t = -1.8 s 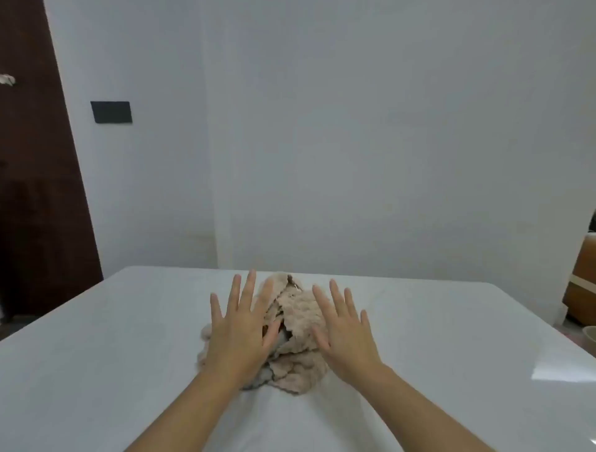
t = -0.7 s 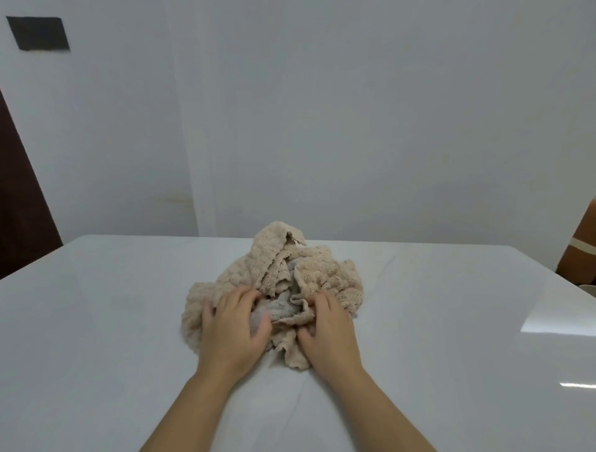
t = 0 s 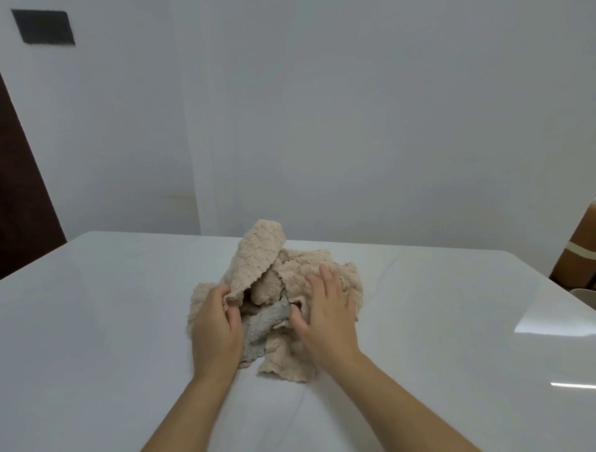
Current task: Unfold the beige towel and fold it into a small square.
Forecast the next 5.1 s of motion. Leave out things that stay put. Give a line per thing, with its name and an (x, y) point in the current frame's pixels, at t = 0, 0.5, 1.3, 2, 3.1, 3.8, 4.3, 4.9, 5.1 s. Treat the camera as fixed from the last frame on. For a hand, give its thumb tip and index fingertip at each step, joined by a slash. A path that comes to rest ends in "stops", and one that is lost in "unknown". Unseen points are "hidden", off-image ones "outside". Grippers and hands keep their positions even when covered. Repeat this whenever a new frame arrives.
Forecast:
beige textured towel: (251, 261) (237, 287) (277, 348) (286, 344) (322, 400) outside (306, 445) outside outside
left hand: (226, 304)/(234, 294) (229, 305)/(235, 298) (217, 283)/(219, 282) (251, 296)/(259, 288) (206, 265)/(218, 270) (222, 341)/(221, 356) (268, 345)/(264, 316) (278, 387)/(267, 347) (277, 391)/(266, 347)
right hand: (294, 303)/(305, 274) (255, 301)/(251, 286) (301, 324)/(300, 304) (298, 305)/(303, 301) (428, 276)/(405, 288) (367, 335)/(369, 343) (365, 320)/(370, 311) (325, 387)/(333, 348) (339, 393)/(347, 352)

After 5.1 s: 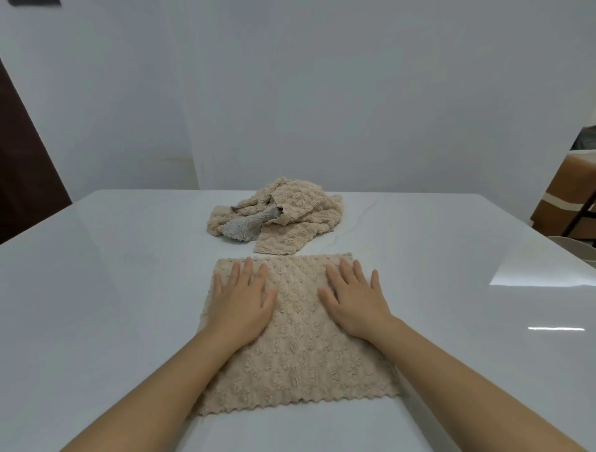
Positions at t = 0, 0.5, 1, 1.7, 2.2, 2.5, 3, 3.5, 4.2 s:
beige textured towel: (294, 328) (289, 328) (281, 321) (281, 321) (279, 306) (280, 314) (279, 294) stops
left hand: (273, 283)/(263, 258) (260, 311)/(253, 280) (254, 321)/(246, 288) (267, 391)/(250, 380) (215, 346)/(225, 345) (205, 318)/(210, 323) (203, 265)/(202, 289) (218, 257)/(212, 278) (219, 263)/(212, 269)
right hand: (321, 285)/(328, 261) (307, 307)/(315, 277) (279, 312)/(286, 281) (285, 349)/(288, 340) (334, 328)/(322, 318) (341, 312)/(338, 313) (345, 261)/(352, 275) (345, 255)/(348, 269) (339, 257)/(346, 261)

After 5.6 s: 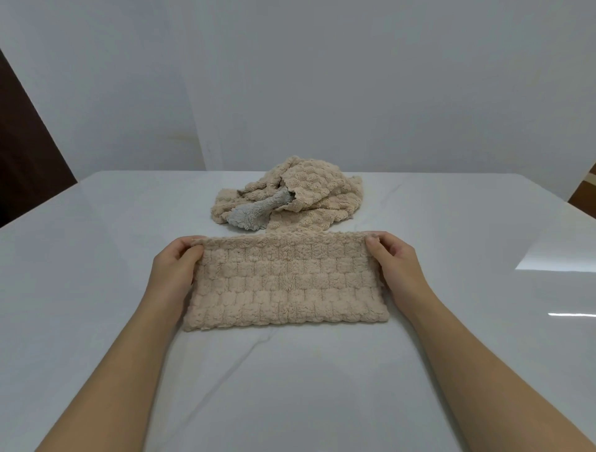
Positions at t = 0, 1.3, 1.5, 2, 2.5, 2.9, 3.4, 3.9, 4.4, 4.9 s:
beige textured towel: (287, 281) (302, 334) (297, 306) (292, 306) stops
left hand: (200, 247)/(210, 241) (207, 275)/(208, 283) (210, 262)/(209, 263) (287, 284)/(285, 257) (252, 281)/(243, 254) (251, 282)/(243, 255) (293, 288)/(288, 256) (241, 288)/(235, 258) (243, 289)/(227, 260) (231, 274)/(219, 287)
right hand: (367, 238)/(357, 242) (386, 268)/(387, 286) (377, 256)/(379, 264) (306, 284)/(305, 257) (290, 272)/(295, 242) (333, 278)/(338, 254) (336, 278)/(341, 254) (300, 271)/(304, 240) (326, 282)/(331, 256) (285, 287)/(294, 257)

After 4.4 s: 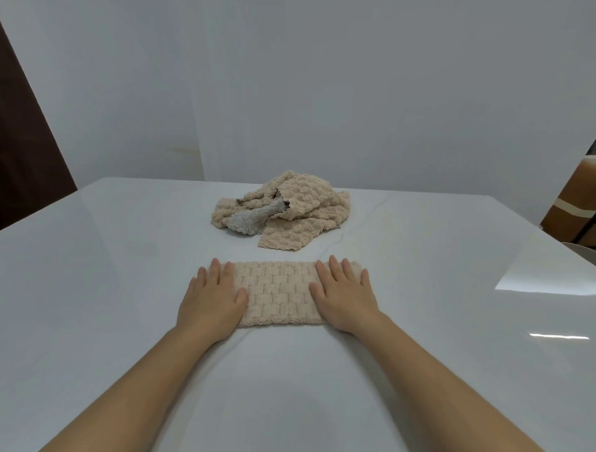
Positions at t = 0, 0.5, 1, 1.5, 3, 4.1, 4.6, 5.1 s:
beige textured towel: (279, 293) (282, 292) (273, 287) (296, 280) (323, 285) (319, 305) stops
left hand: (240, 284)/(226, 259) (230, 270)/(218, 282) (213, 258)/(203, 272) (265, 261)/(282, 255) (314, 271)/(311, 245) (287, 285)/(277, 291) (292, 293)/(279, 295) (297, 294)/(277, 293)
right hand: (314, 280)/(320, 258) (279, 283)/(287, 258) (268, 281)/(276, 255) (303, 261)/(296, 258) (353, 272)/(355, 247) (302, 273)/(307, 255) stops

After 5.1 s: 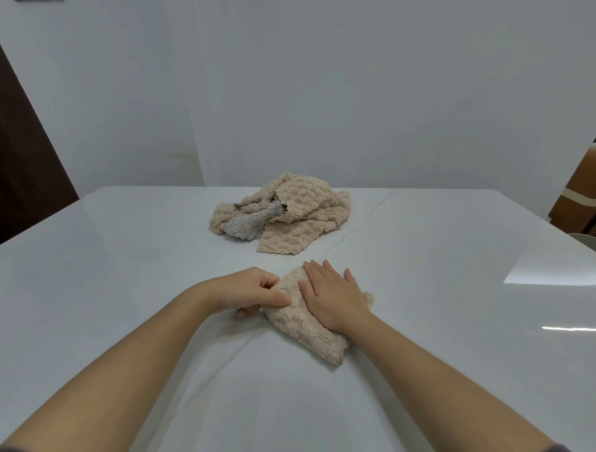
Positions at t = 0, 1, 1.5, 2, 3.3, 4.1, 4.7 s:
beige textured towel: (315, 311) (308, 312) (310, 313) (318, 313) (269, 298) stops
left hand: (295, 302)/(275, 301) (277, 299)/(262, 298) (272, 298)/(258, 285) (296, 276)/(281, 288) (264, 279)/(259, 257) stops
right hand: (303, 278)/(305, 260) (301, 277)/(305, 260) (302, 276)/(305, 257) (325, 285)/(332, 271) (301, 288)/(297, 283) (276, 299)/(275, 270) (292, 306)/(292, 278)

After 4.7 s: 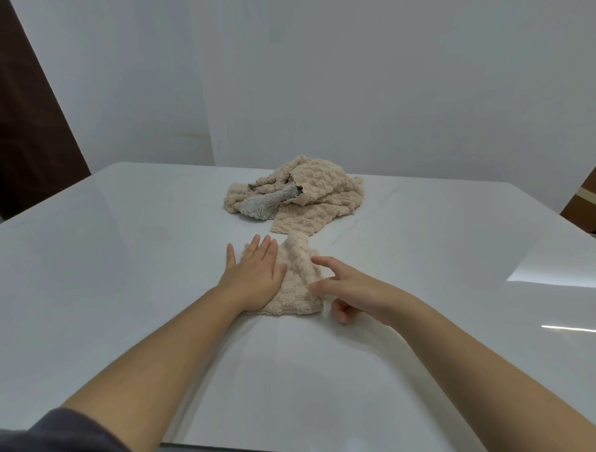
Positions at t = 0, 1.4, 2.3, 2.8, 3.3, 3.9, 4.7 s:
beige textured towel: (285, 278) (283, 279) (283, 279) (275, 275) (216, 248) (113, 239) (103, 247)
left hand: (282, 260)/(273, 237) (275, 264)/(264, 240) (259, 260)/(242, 234) (267, 263)/(257, 271) (199, 235)/(191, 224) (103, 231)/(98, 224) (77, 240)/(57, 252)
right hand: (308, 284)/(307, 257) (298, 266)/(308, 242) (299, 268)/(301, 242) (293, 279)/(291, 250) (237, 234)/(273, 227) (146, 224)/(167, 214) (144, 241)/(149, 217)

